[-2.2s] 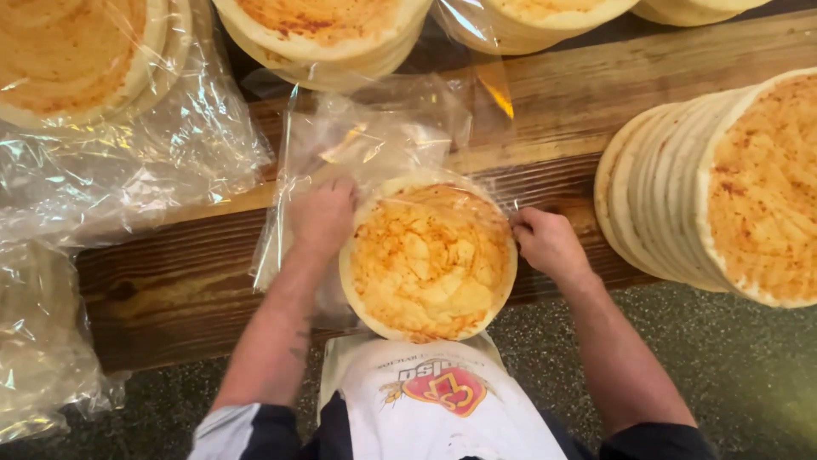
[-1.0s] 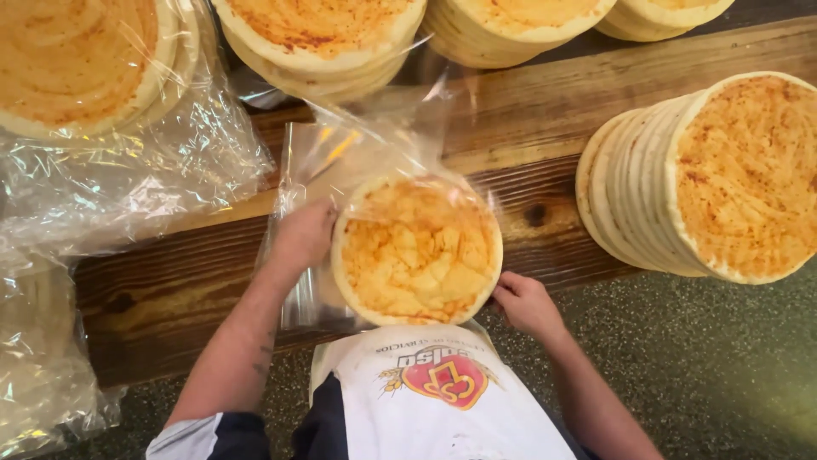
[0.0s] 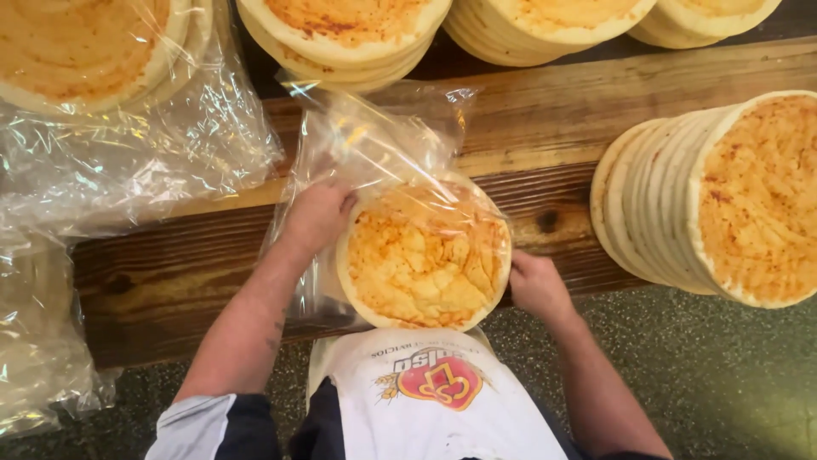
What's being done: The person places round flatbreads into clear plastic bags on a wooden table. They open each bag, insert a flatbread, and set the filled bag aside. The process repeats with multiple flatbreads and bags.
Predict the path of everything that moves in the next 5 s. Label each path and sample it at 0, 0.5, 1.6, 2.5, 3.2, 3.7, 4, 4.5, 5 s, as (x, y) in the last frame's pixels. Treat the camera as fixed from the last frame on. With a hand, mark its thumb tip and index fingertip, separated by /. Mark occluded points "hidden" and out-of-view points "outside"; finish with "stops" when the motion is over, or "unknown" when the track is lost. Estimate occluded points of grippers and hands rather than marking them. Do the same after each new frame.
round sauced flatbread: (424, 254) (426, 240) outside outside stops
clear plastic bag: (402, 192) (422, 216) outside outside stops
clear plastic bag: hidden hidden hidden hidden (521, 181) (382, 191) (337, 192) (408, 171) (467, 165)
stack of clear plastic bags: (338, 198) (338, 198) (338, 198) (395, 223) (506, 181) (511, 186) stops
left hand: (359, 199)/(352, 198) (349, 299)/(350, 305) unknown
right hand: (504, 268)/(497, 271) (486, 346)/(477, 348) unknown

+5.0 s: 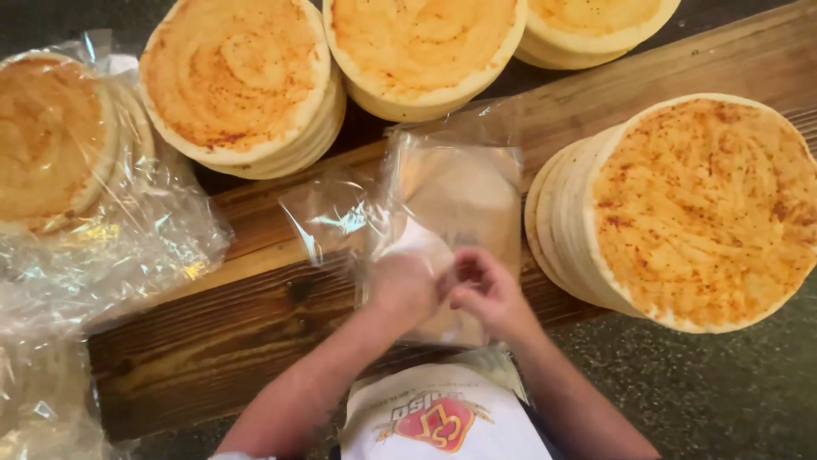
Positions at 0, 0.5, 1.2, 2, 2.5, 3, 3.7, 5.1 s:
round sauced flatbread: (235, 72) (235, 72) (235, 72) (235, 72) (235, 72) (225, 76) hidden (359, 314)
clear plastic bag: (370, 236) (384, 242) (300, 279) (294, 238) (303, 260) (314, 257) (313, 242) (345, 277)
left hand: (448, 276)/(437, 283) (413, 293)/(415, 290) (325, 340)/(319, 313) (221, 294)/(224, 290) (289, 338)/(289, 333) (298, 324)/(307, 303) (315, 287)/(313, 290) (293, 392)/(293, 395)
right hand: (460, 275)/(459, 265) (461, 286)/(465, 305) (357, 321)/(346, 316) (401, 253)/(409, 250) (404, 285)/(409, 270) (247, 50)/(259, 5) unknown

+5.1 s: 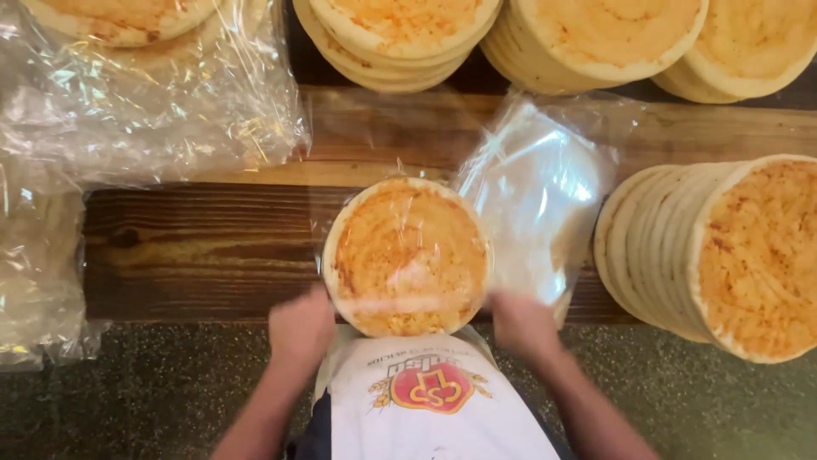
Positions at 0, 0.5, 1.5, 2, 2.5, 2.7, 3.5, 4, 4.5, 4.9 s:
round sauced flatbread: (407, 258) (365, 193) (177, 237) stops
clear plastic bag: (402, 217) (319, 246) (179, 263) stops
clear plastic bag: hidden hidden hidden (518, 203) (532, 212) (536, 208) (536, 206) (530, 206) (518, 213) (363, 131)
left hand: (328, 314)/(325, 318) (100, 280)/(123, 280) (389, 278)/(382, 246) (508, 245)/(509, 245) (554, 244)/(539, 236) (576, 241)/(552, 236) (537, 223)/(526, 235) (535, 239)/(534, 246) (505, 230)/(504, 240) (273, 124)/(289, 128)
right hand: (493, 312)/(500, 320) (503, 313)/(494, 297) (518, 275)/(531, 264) (564, 267)/(588, 249) (547, 246)/(560, 264) (555, 247)/(557, 266) (553, 248)/(577, 266) (521, 265)/(530, 276) (490, 265)/(507, 272) (469, 246)/(475, 215)

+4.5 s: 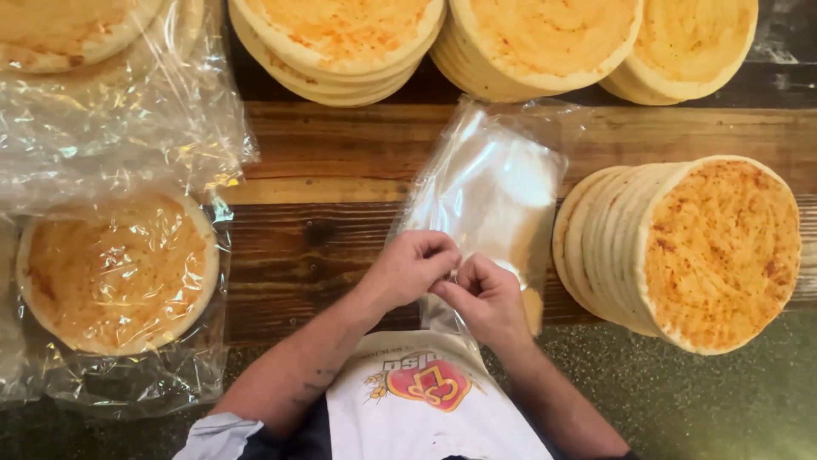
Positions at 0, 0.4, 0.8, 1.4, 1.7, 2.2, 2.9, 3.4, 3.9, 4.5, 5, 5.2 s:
round sauced flatbread: (338, 19) (338, 19) (338, 19) (338, 19) (338, 19) (338, 19) (338, 19) (338, 19) outside (474, 41) (450, 328) (503, 339)
clear plastic bag: (466, 230) (294, 160) (408, 221) (408, 237) (346, 231) (315, 260) (283, 194) (317, 204) (328, 185) (336, 178) (324, 187) (323, 198)
left hand: (453, 249)/(453, 258) (194, 159)/(210, 163) (344, 174)/(351, 174) (363, 228)/(370, 218) (312, 235)/(319, 227) (223, 267)/(210, 258) (149, 255)/(171, 259) (306, 275)/(310, 270) (330, 261)/(327, 263) (336, 223)/(340, 231) (363, 275)/(349, 268) (351, 260)/(356, 271)
right hand: (441, 283)/(458, 290) (425, 261)/(429, 230) (462, 225)/(472, 243) (444, 242)/(461, 250) (405, 290)/(421, 236) (458, 269)/(471, 253) (511, 255)/(515, 253) (406, 81)/(416, 60) outside (590, 86)/(595, 33) (514, 375)/(539, 332) (565, 384)/(597, 346)

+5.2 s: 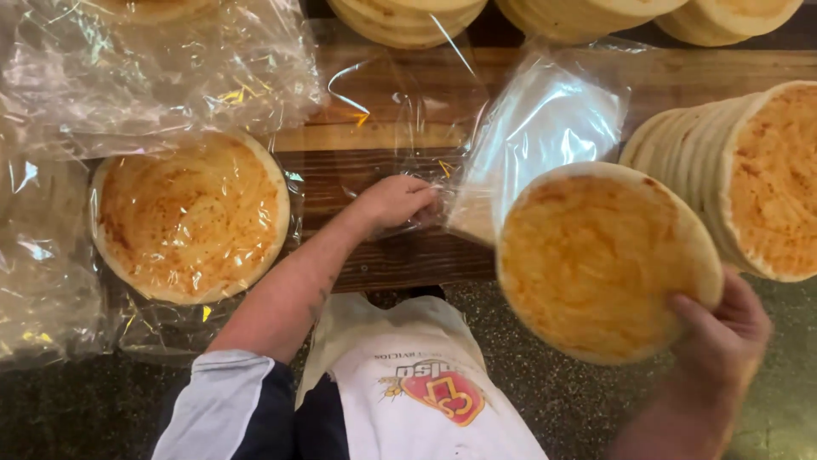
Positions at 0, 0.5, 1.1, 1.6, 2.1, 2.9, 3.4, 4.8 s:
round sauced flatbread: (608, 262) (493, 268) (439, 226) (444, 210) (250, 84) (193, 216) stops
clear plastic bag: (406, 134) (404, 123) (406, 106) (440, 196) (233, 230) (200, 249) stops
left hand: (432, 199)/(433, 213) (436, 166)/(436, 168) (340, 178)/(339, 176) (363, 283)/(369, 293) outside (165, 365)/(171, 367) (525, 223)/(529, 203) (569, 181)/(558, 186)
right hand: (675, 302)/(704, 264) (546, 284)/(556, 255) (491, 153)/(499, 151) (540, 268)/(543, 268) unknown

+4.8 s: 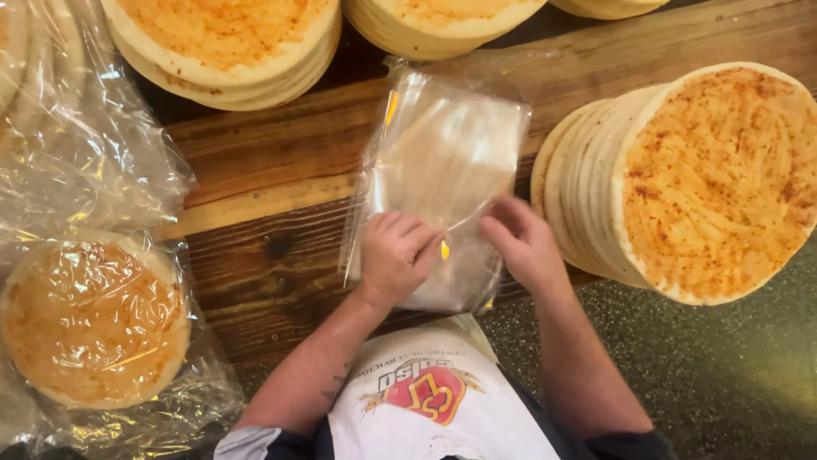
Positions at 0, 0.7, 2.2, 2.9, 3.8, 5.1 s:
clear plastic bag: (434, 204) (418, 203) (299, 228) (286, 263) (263, 275) (277, 204)
round sauced flatbread: (220, 18) (220, 18) (220, 18) (220, 18) (220, 18) outside
left hand: (444, 236)/(436, 241) (400, 207)/(404, 210) (383, 254)/(379, 254) (351, 299)/(345, 281) (184, 318)/(159, 319) (297, 291)/(298, 278)
right hand: (480, 222)/(493, 208) (395, 250)/(405, 236) (388, 243)/(397, 251) (371, 281)/(381, 281) (407, 274)/(426, 271) outside

